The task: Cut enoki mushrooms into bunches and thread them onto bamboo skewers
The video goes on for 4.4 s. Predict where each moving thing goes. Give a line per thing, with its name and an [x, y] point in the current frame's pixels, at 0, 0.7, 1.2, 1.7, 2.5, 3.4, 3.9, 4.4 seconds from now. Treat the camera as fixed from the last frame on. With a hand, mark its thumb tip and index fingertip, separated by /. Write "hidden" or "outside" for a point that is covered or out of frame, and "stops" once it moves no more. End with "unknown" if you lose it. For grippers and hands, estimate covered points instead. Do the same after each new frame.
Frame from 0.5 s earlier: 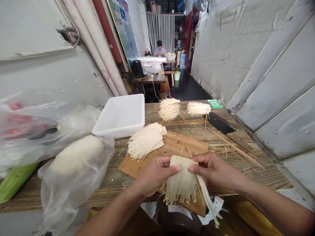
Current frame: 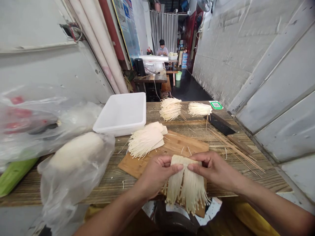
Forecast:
enoki mushroom bunch: [186, 182] [187, 180] [189, 180] [190, 181] [187, 177] [187, 181] [198, 159] [183, 161]
bamboo skewer: hidden hidden hidden hidden hidden [208, 171] [219, 166] [191, 179]
left hand: [185, 166]/[186, 163] [185, 162]/[189, 162] [188, 162]/[191, 162] [189, 163]/[192, 163] [189, 162]/[191, 159] [188, 171]/[191, 167] [187, 154]/[197, 156] [158, 172]/[167, 163]
right hand: [187, 167]/[184, 171] [187, 165]/[190, 173] [190, 167]/[194, 174] [192, 167]/[196, 175] [190, 164]/[191, 167] [218, 177]/[203, 173] [223, 169]/[211, 160] [201, 184]/[191, 177]

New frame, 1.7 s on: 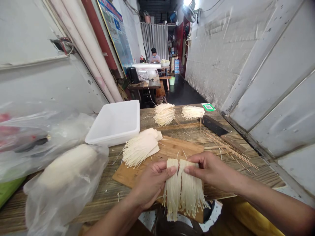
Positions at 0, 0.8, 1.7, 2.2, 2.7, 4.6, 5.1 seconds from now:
enoki mushroom bunch: [184, 186] [181, 182] [182, 185] [191, 163] [180, 166] stops
bamboo skewer: hidden hidden [199, 174] [210, 167] [187, 183] hidden [187, 182]
left hand: [180, 168]/[185, 167] [181, 167]/[184, 163] [180, 176]/[183, 172] [178, 159]/[187, 160] [154, 179]/[162, 169] [165, 194]/[168, 182] [174, 199]/[170, 177]
right hand: [184, 172]/[189, 179] [183, 168]/[184, 171] [210, 179]/[195, 176] [215, 170]/[201, 163] [198, 188]/[188, 181] unknown

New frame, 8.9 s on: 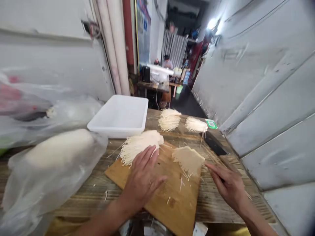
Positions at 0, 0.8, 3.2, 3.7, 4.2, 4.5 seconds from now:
enoki mushroom bunch: [189, 161] [194, 190] [198, 124] stops
bamboo skewer: [205, 165] [218, 189] hidden hidden hidden hidden
left hand: [163, 174]/[159, 150] [217, 193]/[209, 188] [145, 174]/[152, 166] [157, 150]/[156, 138] [149, 147]/[154, 135] [148, 146]/[150, 135]
right hand: [212, 172]/[203, 163] [219, 192]/[211, 192] unknown

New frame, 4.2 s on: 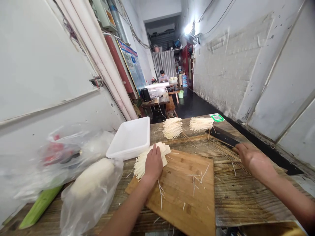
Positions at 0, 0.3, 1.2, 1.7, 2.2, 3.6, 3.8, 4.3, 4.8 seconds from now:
enoki mushroom bunch: [147, 159] [145, 161] [102, 213] [145, 209] [143, 210] [141, 212] [142, 213] [143, 215] [144, 205]
bamboo skewer: hidden hidden [179, 177] [183, 186] [184, 186] [188, 188] [188, 188] [189, 192] [191, 187]
left hand: [157, 159]/[159, 147] [155, 159]/[156, 148] [136, 170]/[145, 165] [163, 186]/[168, 182] [164, 186]/[169, 183] [168, 188]/[172, 187] [169, 191]/[173, 188] [172, 194]/[176, 191] [169, 191]/[175, 191]
right hand: [238, 149]/[235, 150] [218, 168]/[211, 163] [199, 192]/[187, 182] [209, 197]/[195, 188] [213, 196]/[196, 188] [214, 199]/[199, 191] [214, 198]/[198, 190] [211, 201]/[195, 192] [212, 194]/[195, 188]

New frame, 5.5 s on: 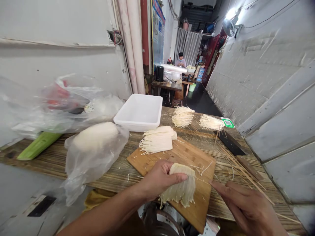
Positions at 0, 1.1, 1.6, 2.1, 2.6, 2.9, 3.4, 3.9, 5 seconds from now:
enoki mushroom bunch: [181, 186] [185, 196] [189, 198] [199, 190] [197, 204] [203, 154] [191, 162] stops
bamboo skewer: [203, 181] [205, 189] [204, 187] [215, 189] [213, 190] [218, 158] [195, 180] [195, 187] [200, 189]
left hand: [189, 178]/[189, 180] [191, 185]/[187, 196] [194, 188]/[190, 197] [193, 188]/[199, 187] [195, 187]/[202, 188] [176, 157]/[173, 141] [182, 191]/[185, 171] [182, 191]/[188, 173] [178, 186]/[189, 177]
right hand: [225, 195]/[209, 183] [224, 198]/[206, 189] [214, 193]/[200, 185] [219, 196]/[210, 187] [212, 194]/[204, 192] [220, 164]/[215, 160] [201, 189]/[196, 183] [212, 201]/[200, 191] [208, 188]/[212, 178]

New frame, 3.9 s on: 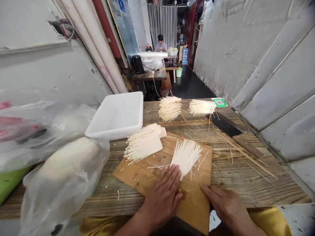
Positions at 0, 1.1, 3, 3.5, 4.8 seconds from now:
bamboo skewer: [194, 183] [198, 188] hidden hidden hidden
left hand: [180, 193]/[183, 172] [176, 187]/[184, 176] [184, 193]/[183, 170] [157, 149]/[150, 131] [146, 154]/[159, 136]
right hand: [214, 194]/[200, 186] [206, 184]/[209, 173] [231, 144]/[233, 141] [241, 145]/[237, 145] [199, 177]/[196, 179]

